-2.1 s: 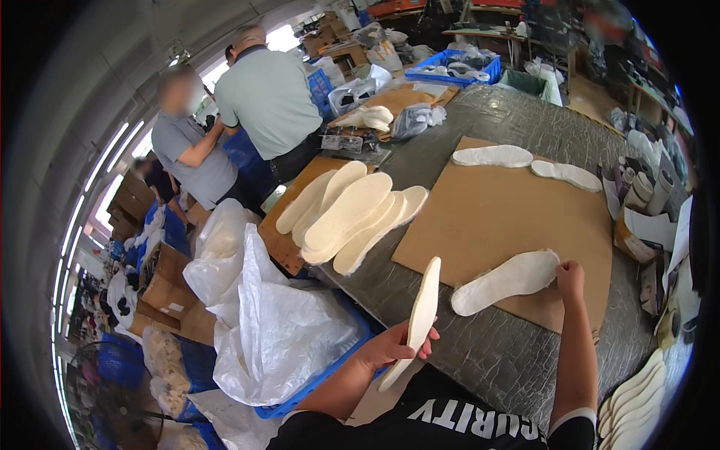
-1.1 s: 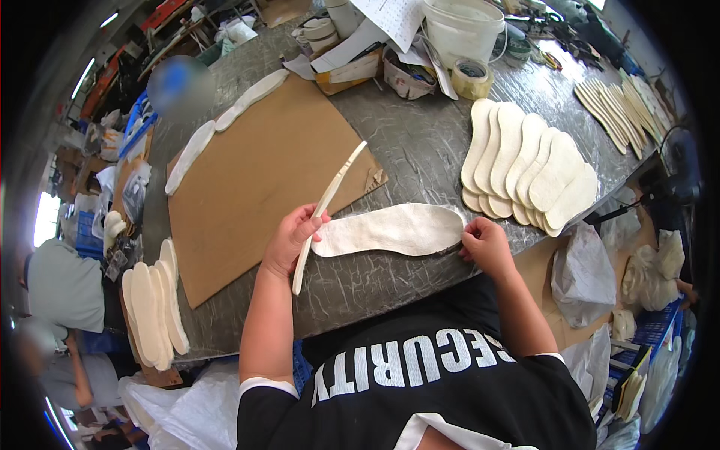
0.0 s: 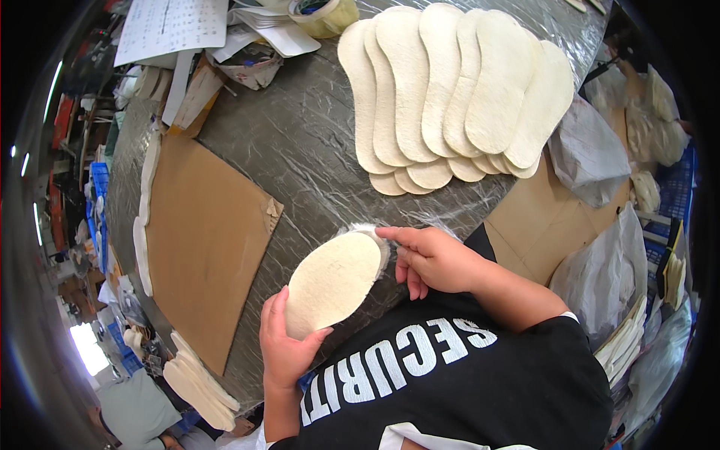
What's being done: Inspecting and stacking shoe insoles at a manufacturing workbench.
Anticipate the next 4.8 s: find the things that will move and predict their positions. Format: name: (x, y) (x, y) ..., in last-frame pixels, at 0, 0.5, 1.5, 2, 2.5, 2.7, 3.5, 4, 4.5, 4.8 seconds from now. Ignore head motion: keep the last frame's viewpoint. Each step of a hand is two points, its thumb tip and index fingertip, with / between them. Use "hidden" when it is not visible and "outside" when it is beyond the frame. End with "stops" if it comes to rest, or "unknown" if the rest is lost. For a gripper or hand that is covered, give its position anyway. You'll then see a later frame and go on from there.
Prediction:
white fleece insole liner: (377, 245) (377, 245) (377, 245) (377, 245) (377, 245) (377, 245) (329, 269) (331, 271) (308, 284) (294, 292)
left hand: (327, 331)/(286, 289) (326, 328)/(287, 286) (328, 326)/(290, 283) (332, 329)/(292, 282) (335, 325)/(297, 280) (333, 323)/(297, 277) (350, 333)/(309, 283) (348, 331)/(310, 282) (348, 327)/(314, 274) (303, 322)/(280, 293)
right hand: (403, 252)/(379, 236) (401, 253)/(375, 238) (399, 254)/(374, 235) (407, 259)/(382, 245) (412, 262)/(386, 245) (412, 263)/(386, 245) (402, 290)/(347, 241) (402, 291)/(351, 243) (384, 302)/(322, 266) (378, 295)/(314, 249)

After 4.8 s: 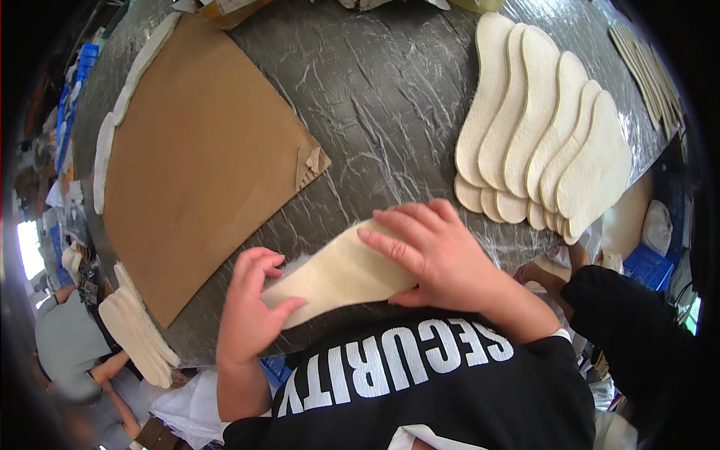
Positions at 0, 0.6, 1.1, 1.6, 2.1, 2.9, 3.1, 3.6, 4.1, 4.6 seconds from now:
cream felt insole: (349, 272) (348, 252) (315, 268) (313, 274) (314, 271) (328, 247) (323, 239) (318, 268) (311, 268) (311, 269)
white fleece insole liner: (295, 264) (289, 258) (283, 257) (280, 282) (288, 274) (308, 239) (308, 232) (292, 268) (283, 272) (278, 271)
left hand: (300, 305)/(280, 263) (273, 273)/(270, 265) (278, 269)/(277, 260) (264, 275)/(275, 268) (264, 274)/(277, 268) (279, 246)/(289, 241) (278, 233)/(287, 232) (262, 268)/(270, 262) (254, 272)/(264, 270) (253, 271)/(264, 268)
right hand: (403, 299)/(360, 232) (402, 268)/(371, 202) (348, 292)/(284, 245) (329, 300)/(266, 263) (328, 295)/(268, 250) (326, 285)/(292, 209) (325, 277)/(287, 200) (326, 293)/(270, 249) (326, 293)/(264, 260) unknown

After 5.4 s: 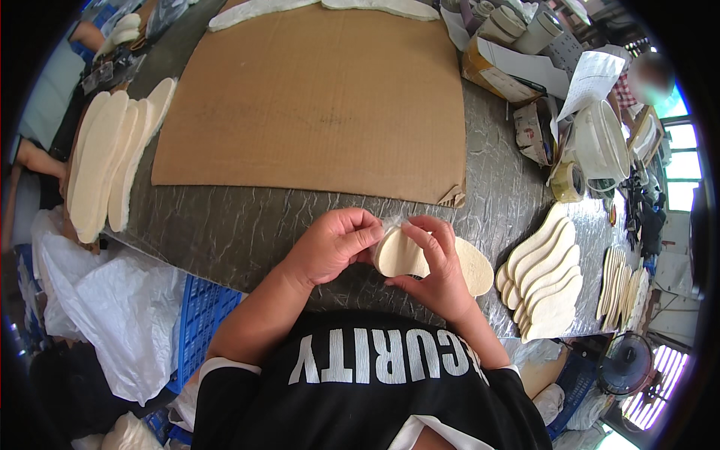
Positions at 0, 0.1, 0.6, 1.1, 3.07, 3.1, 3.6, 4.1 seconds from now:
cream felt insole: (419, 256) (419, 258) (419, 261) (419, 262) (394, 290) (393, 291) (387, 259) (394, 294)
white fleece insole liner: (384, 234) (384, 234) (382, 240) (382, 240) (353, 279) (353, 279) (372, 271) (383, 302)
left hand: (376, 231)/(384, 234) (376, 233)/(383, 237) (371, 237)/(375, 241) (376, 242)/(379, 249) (357, 286)/(354, 275) (356, 287)/(355, 276) (324, 207)/(331, 207) (365, 276)/(365, 249)
right hand: (392, 282)/(402, 226) (391, 283)/(403, 227) (393, 285)/(403, 236) (392, 287)/(399, 236) (380, 289)/(376, 270) (381, 290)/(376, 268) (397, 297)/(373, 234) (407, 338)/(363, 280)

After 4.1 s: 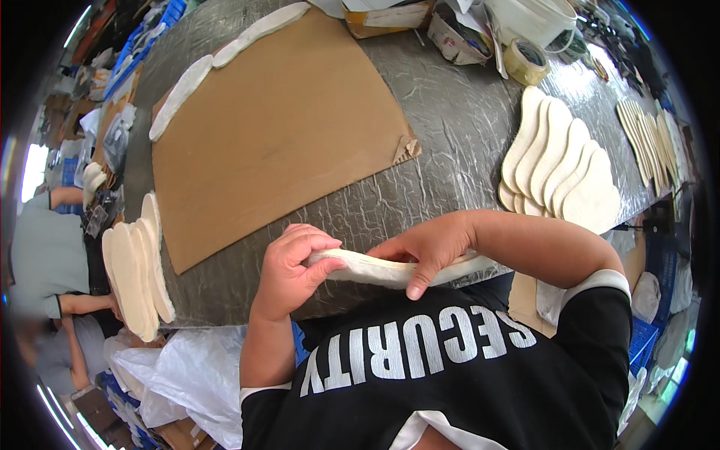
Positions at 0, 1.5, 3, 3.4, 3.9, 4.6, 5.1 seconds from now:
cream felt insole: (394, 268) (377, 253) (369, 249) (369, 249) (369, 249) (369, 247) (358, 232)
white fleece insole liner: (388, 279) (377, 265) (335, 248) (335, 248) (356, 219) (384, 180) (363, 155)
left hand: (344, 266)/(333, 244) (321, 278)/(307, 273) (408, 281)/(425, 267) (404, 280)/(421, 267) (413, 271)/(422, 244) (405, 209)/(392, 196) (370, 172)/(368, 166)
right hand: (411, 306)/(361, 268) (430, 260)/(422, 228) (454, 246)/(459, 220) (451, 246)/(454, 227) (453, 245)/(459, 227) (421, 216)/(426, 211) (397, 206)/(407, 190)

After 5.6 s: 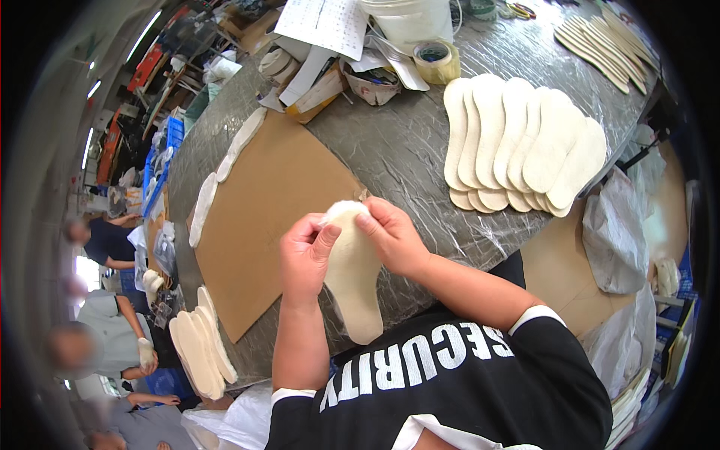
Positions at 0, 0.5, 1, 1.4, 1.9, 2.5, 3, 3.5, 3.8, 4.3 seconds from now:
cream felt insole: (353, 272) (375, 261) (380, 259) (383, 261) (386, 265) (397, 239) (346, 229) (338, 266) (336, 275) (352, 300)
white fleece insole liner: (343, 207) (362, 263) (373, 275) (376, 273) (378, 272) (382, 246) (354, 248) (351, 281) (352, 286) (367, 310)
left hand: (321, 221)/(334, 219) (347, 235)/(357, 234) (369, 231)/(371, 242) (364, 227)/(366, 241) (362, 228)/(366, 244) (342, 210)/(339, 203) (303, 241)/(288, 233) (305, 284)/(292, 284) (304, 290)/(293, 292) (324, 311)/(315, 303)
right hand: (357, 217)/(353, 225) (395, 195)/(377, 198) (375, 235)/(370, 185) (378, 247)/(366, 189) (380, 246)/(356, 196) (365, 187)/(329, 194) (347, 251)/(319, 239) (371, 273)/(334, 266) (368, 279)/(332, 275) (357, 314)/(348, 299)

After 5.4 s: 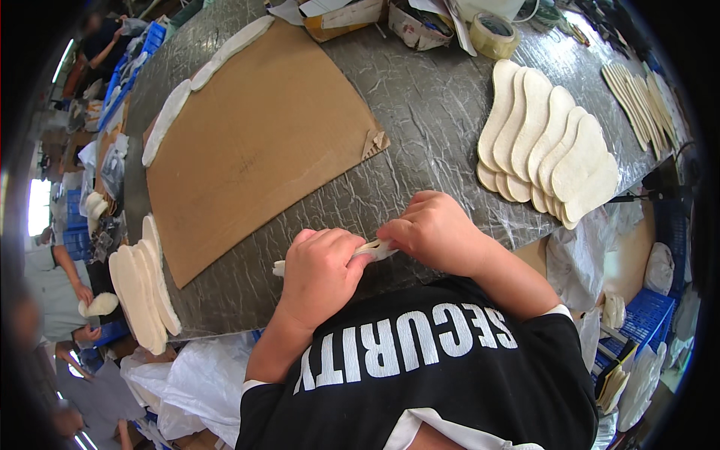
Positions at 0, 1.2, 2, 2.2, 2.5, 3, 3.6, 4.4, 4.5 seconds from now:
cream felt insole: (369, 247) (363, 222) (395, 195) (433, 233) (419, 278) (413, 276) (416, 269) (427, 268) (427, 268)
white fleece insole liner: (375, 255) (395, 236) (382, 137) (438, 213) (427, 272) (424, 273) (420, 262) (404, 251) (403, 250)
left hand: (365, 260)/(358, 247) (373, 250)/(368, 234) (351, 151)/(353, 132) (371, 218)/(345, 182) (373, 277)/(379, 267) (380, 275)/(377, 264) (388, 265)/(384, 257) (385, 259)/(377, 257) (386, 260)/(375, 256)
right hand: (394, 251)/(388, 238) (412, 221)/(420, 185) (388, 143)/(382, 146) (403, 200)/(405, 208) (390, 263)/(396, 269) (382, 258)/(387, 262) (386, 245)/(387, 254) (403, 274)/(400, 253) (401, 271)/(400, 254)

